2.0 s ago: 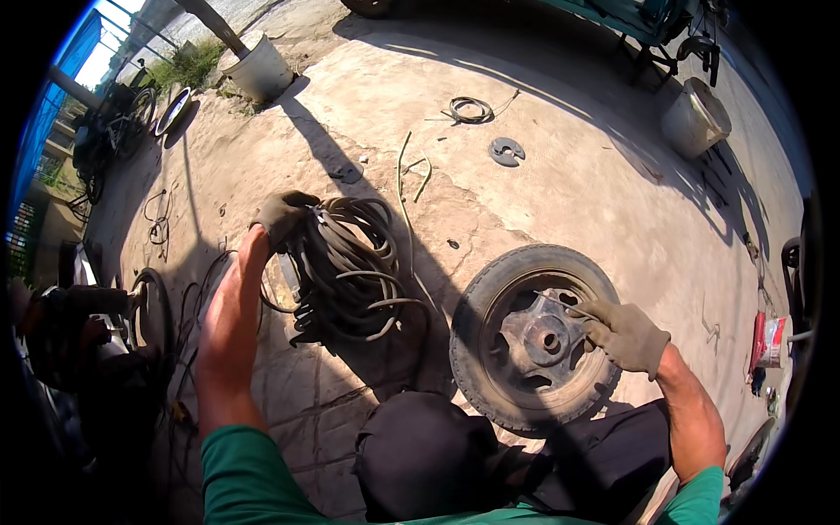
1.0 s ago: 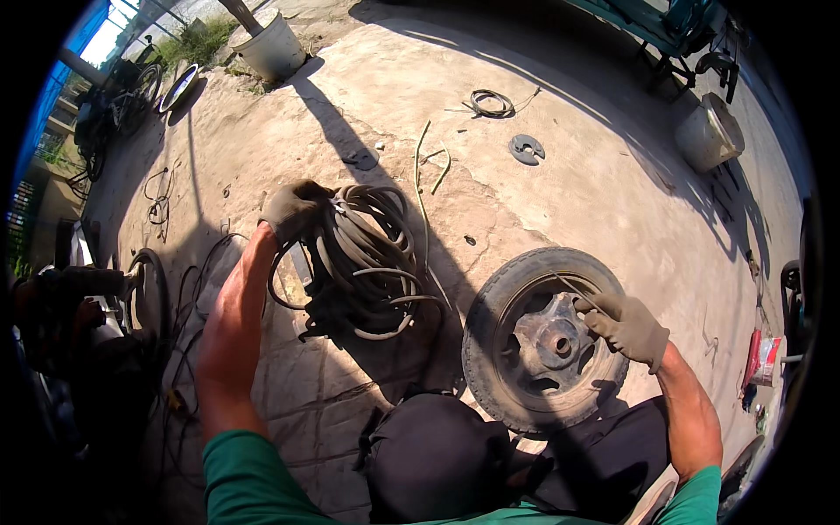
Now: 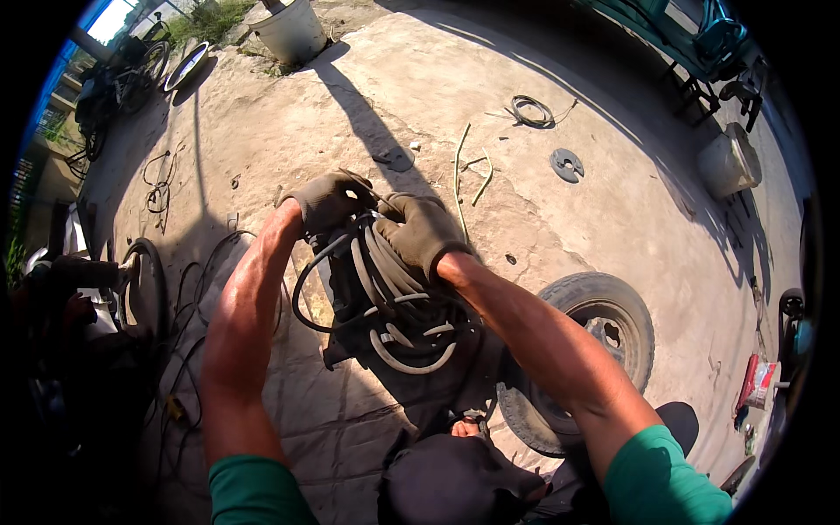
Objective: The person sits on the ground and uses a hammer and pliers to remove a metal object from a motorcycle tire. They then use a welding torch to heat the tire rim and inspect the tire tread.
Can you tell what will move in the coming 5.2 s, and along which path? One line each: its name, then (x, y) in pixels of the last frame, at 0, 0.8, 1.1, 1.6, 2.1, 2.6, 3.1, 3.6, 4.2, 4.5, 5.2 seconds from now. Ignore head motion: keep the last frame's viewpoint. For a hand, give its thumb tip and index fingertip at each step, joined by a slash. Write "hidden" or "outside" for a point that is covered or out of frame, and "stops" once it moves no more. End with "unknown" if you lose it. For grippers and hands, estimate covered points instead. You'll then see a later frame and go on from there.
thin welding rod: (381, 199) (377, 190) (392, 192) (410, 183) (421, 167) (436, 177) (578, 277) (626, 302) (634, 322) (636, 320) (630, 312)
coil of thick grey cable: (404, 286) (406, 281) (407, 287) (398, 290) (400, 288) (414, 277) (411, 272) (419, 281) (419, 281) (419, 281) (463, 260)
left hand: (358, 207)/(372, 203) (362, 212)/(376, 195) (374, 217)/(382, 205) (387, 209)/(391, 198) (374, 203)/(381, 198) (374, 207)/(375, 200) (362, 212)/(361, 208) (338, 192)/(337, 173) (274, 216)/(279, 210) (252, 203)/(267, 195) (503, 233)/(490, 184)
right hand: (382, 223)/(388, 214) (391, 211)/(395, 210) (389, 220)/(396, 217) (401, 206)/(401, 208) (405, 188)/(402, 196) (427, 223)/(426, 224) (571, 310)/(569, 311) (617, 326)/(609, 325) (629, 349)/(621, 344) (632, 349)/(625, 340) (627, 342)/(620, 340)

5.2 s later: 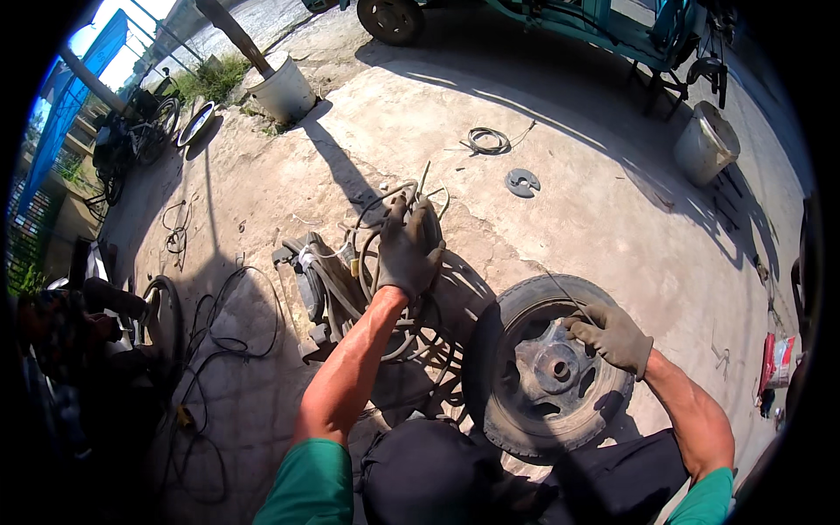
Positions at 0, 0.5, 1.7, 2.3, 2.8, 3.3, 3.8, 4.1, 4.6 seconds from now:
thin welding rod: (572, 299) (583, 309) (621, 332) (605, 321) (622, 304) (626, 300) (627, 285) (627, 274) (600, 286)
coil of thick grey cable: (404, 269) (435, 264) (437, 270) (440, 273) stops
yellow plug with black power cord: hidden hidden (349, 172) (390, 204) (447, 123) (481, 162) (597, 200) (494, 242) (518, 258)
left hand: (442, 245)/(423, 205) (398, 287)/(383, 261) (363, 170)/(352, 171) (406, 209)/(396, 198) (474, 131)/(472, 125) (494, 162)/(508, 148) (595, 218)/(617, 194) (492, 249)/(480, 193) (446, 349)/(436, 330)
right hand: (571, 328)/(570, 329) (577, 330)/(577, 330) (612, 347)/(609, 349) (602, 336)/(600, 335) (617, 328)/(615, 328) (622, 327)/(617, 325) (573, 334)/(560, 301) (606, 293)/(595, 290) (585, 297)/(573, 301)

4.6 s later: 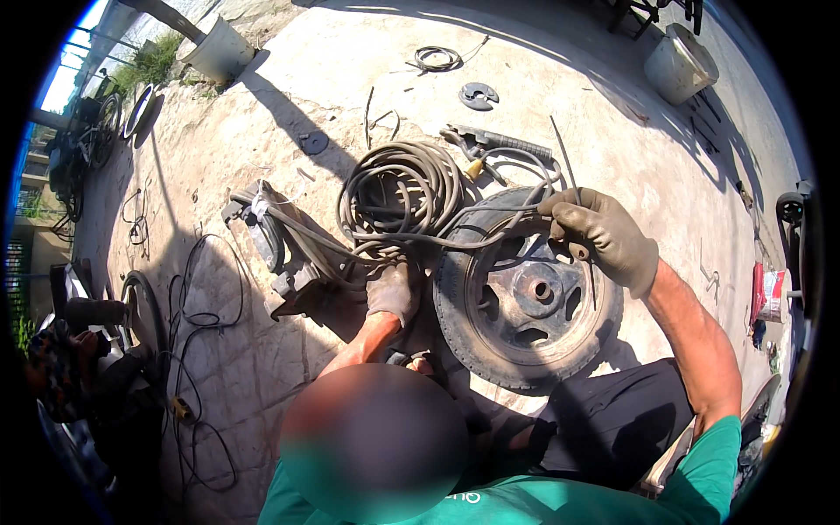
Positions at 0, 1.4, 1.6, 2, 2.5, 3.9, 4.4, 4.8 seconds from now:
thin welding rod: (575, 194) (574, 221) (577, 222) (572, 216) (567, 207) (538, 207) (546, 205) hidden
yellow plug with black power cord: (474, 168) (474, 168) (476, 167) (472, 168) (480, 164) (403, 304) stops
left hand: (416, 281)/(403, 261) (391, 341)/(387, 337) (339, 371)/(333, 368) (394, 323)/(379, 315) (373, 330)/(371, 323) (214, 399)/(191, 396) (217, 384)/(206, 385) (222, 396)/(214, 398)
right hand: (559, 206)/(545, 213) (553, 226)/(542, 227) (558, 228)/(549, 228) (555, 227)/(544, 231) (557, 226)/(546, 231) (527, 222)/(527, 225) (538, 221)/(539, 223) (530, 219)/(532, 220)

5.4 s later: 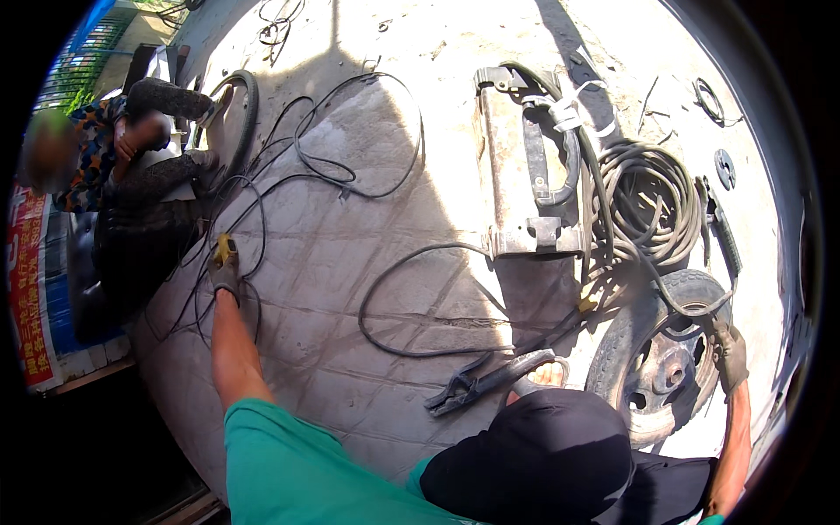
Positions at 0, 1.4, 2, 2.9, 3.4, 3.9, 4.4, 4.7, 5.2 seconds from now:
thin welding rod: hidden (582, 303) (647, 292) (591, 333) (575, 354) (570, 348) (569, 345) (579, 337) (594, 318)
yellow extension socket with cord: (224, 249) (562, 338) (632, 331) (615, 343) (607, 350) (592, 348) (572, 360) (545, 354) (538, 342)
yellow plug with black power cord: (587, 306) (587, 306) (577, 311) (552, 324) (557, 341) (553, 328) (529, 339) (494, 331) hidden
left hand: (232, 251)/(218, 251) (526, 351)/(521, 327) (562, 314)/(550, 304) (557, 341)/(560, 319) (565, 353)/(541, 345) (557, 341)/(538, 337) (530, 340)/(512, 346) (489, 336)/(478, 335) (512, 319)/(509, 313)
right hand: (720, 326)/(715, 326) (569, 343)/(559, 312) (635, 299)/(605, 306) (594, 353)/(606, 310) (583, 355)/(583, 319) (565, 352)/(567, 329) (553, 367)/(565, 329) (542, 375)/(555, 343) (540, 365)/(551, 334)

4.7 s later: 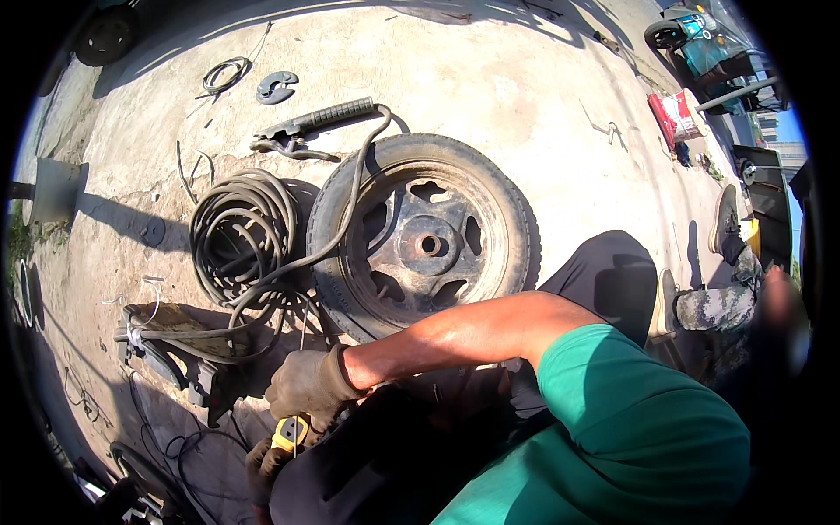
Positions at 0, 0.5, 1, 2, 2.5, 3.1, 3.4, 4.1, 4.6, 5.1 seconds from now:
thin welding rod: (299, 387) (305, 352) (363, 221) (481, 189) (483, 190) (488, 184) (498, 156) (509, 163) stops
wheel with black tire: (423, 240) (423, 240) (423, 240) (418, 246) (420, 247) (413, 232) (423, 187) stops
yellow extension socket with cord: (290, 432) (297, 415) (242, 420) (243, 408) stops
left hand: (279, 452)/(287, 452) (291, 417)/(294, 410) (285, 400)/(282, 389) (281, 236)/(264, 220) (281, 270)/(284, 263) (318, 287)/(322, 283) (348, 236)/(311, 219) (349, 246)/(311, 228) (336, 257)/(302, 241) (327, 268)/(298, 257)
right hand: (313, 436)/(292, 414) (322, 421)/(302, 399) (298, 319)/(297, 291) (490, 196)/(494, 175) (490, 198)/(497, 175) (491, 188)/(498, 173) (503, 161)/(512, 155) (508, 166)/(516, 161) (503, 165)/(512, 165) (503, 169)/(507, 158)

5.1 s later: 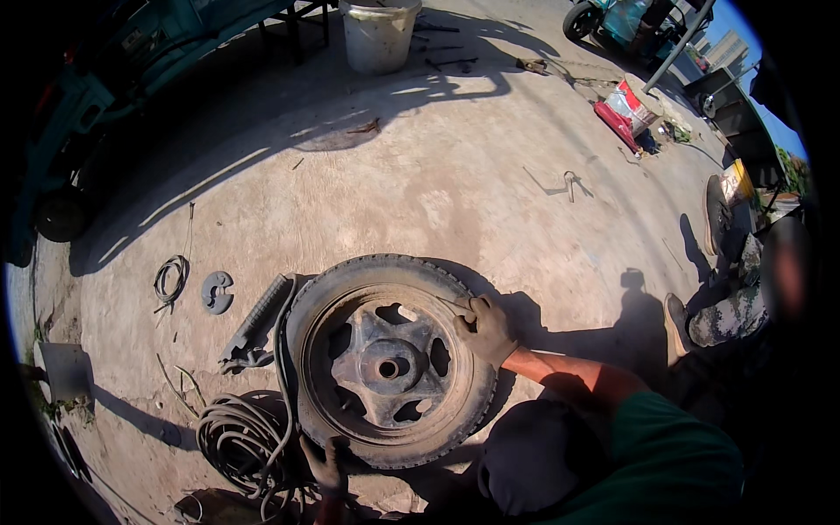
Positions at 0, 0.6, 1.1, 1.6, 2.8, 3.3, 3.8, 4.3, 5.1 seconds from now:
thin welding rod: (459, 308) (461, 312) (491, 380) hidden (712, 320) (681, 135) (618, 28) outside outside
left hand: (327, 444)/(301, 434) (337, 455)/(314, 441) (357, 491)/(347, 479) outside (442, 520)/(450, 514) (416, 115)/(419, 154) (514, 73)/(516, 92) outside/(429, 3) outside
right hand: (459, 316)/(460, 303) (465, 319)/(466, 307) (480, 386)/(481, 377) (673, 476)/(669, 478) (719, 324)/(713, 330) (702, 212)/(703, 221) (606, 22)/(606, 28) outside outside

